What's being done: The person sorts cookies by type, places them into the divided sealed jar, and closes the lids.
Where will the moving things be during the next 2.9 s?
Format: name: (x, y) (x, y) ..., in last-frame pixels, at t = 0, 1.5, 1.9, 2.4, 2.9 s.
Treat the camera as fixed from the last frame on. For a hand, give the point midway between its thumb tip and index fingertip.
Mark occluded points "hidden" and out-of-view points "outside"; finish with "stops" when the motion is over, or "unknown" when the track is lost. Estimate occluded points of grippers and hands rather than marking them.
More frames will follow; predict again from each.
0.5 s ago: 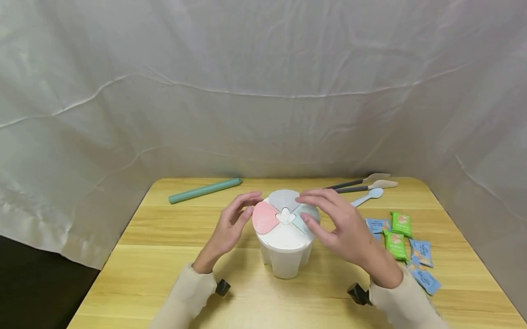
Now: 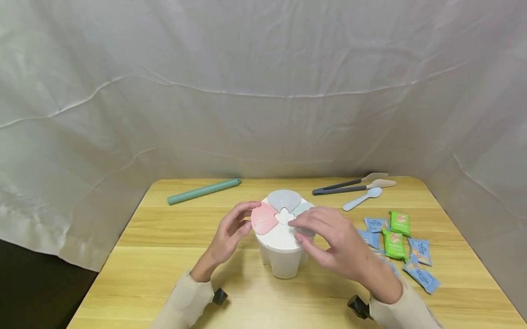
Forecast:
right hand: (294, 230) (293, 230) (293, 208) (294, 196) (313, 195)

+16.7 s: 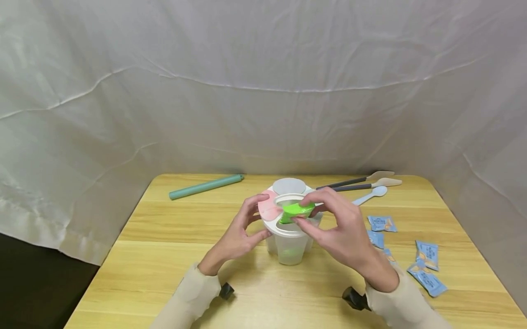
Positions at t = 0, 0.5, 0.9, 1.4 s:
green cookie packet: (296, 212) (296, 219) (290, 239) (290, 239)
right hand: (301, 213) (299, 220) (302, 223) (311, 213)

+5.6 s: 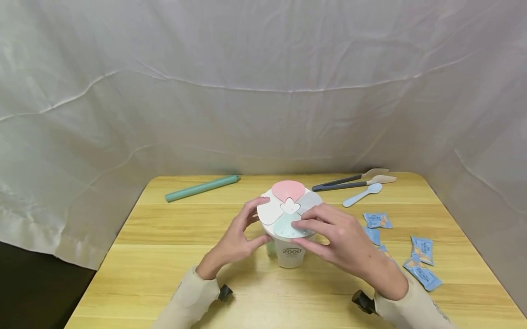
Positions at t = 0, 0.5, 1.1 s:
right hand: (295, 233) (297, 233) (297, 218)

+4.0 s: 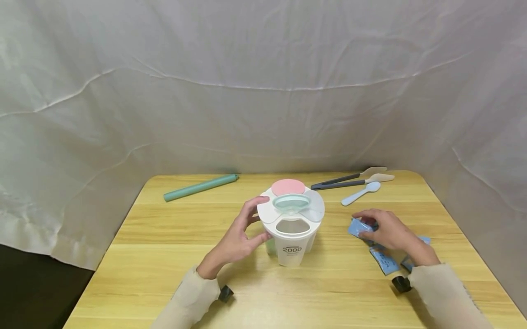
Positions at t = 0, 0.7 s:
right hand: (356, 226) (353, 214)

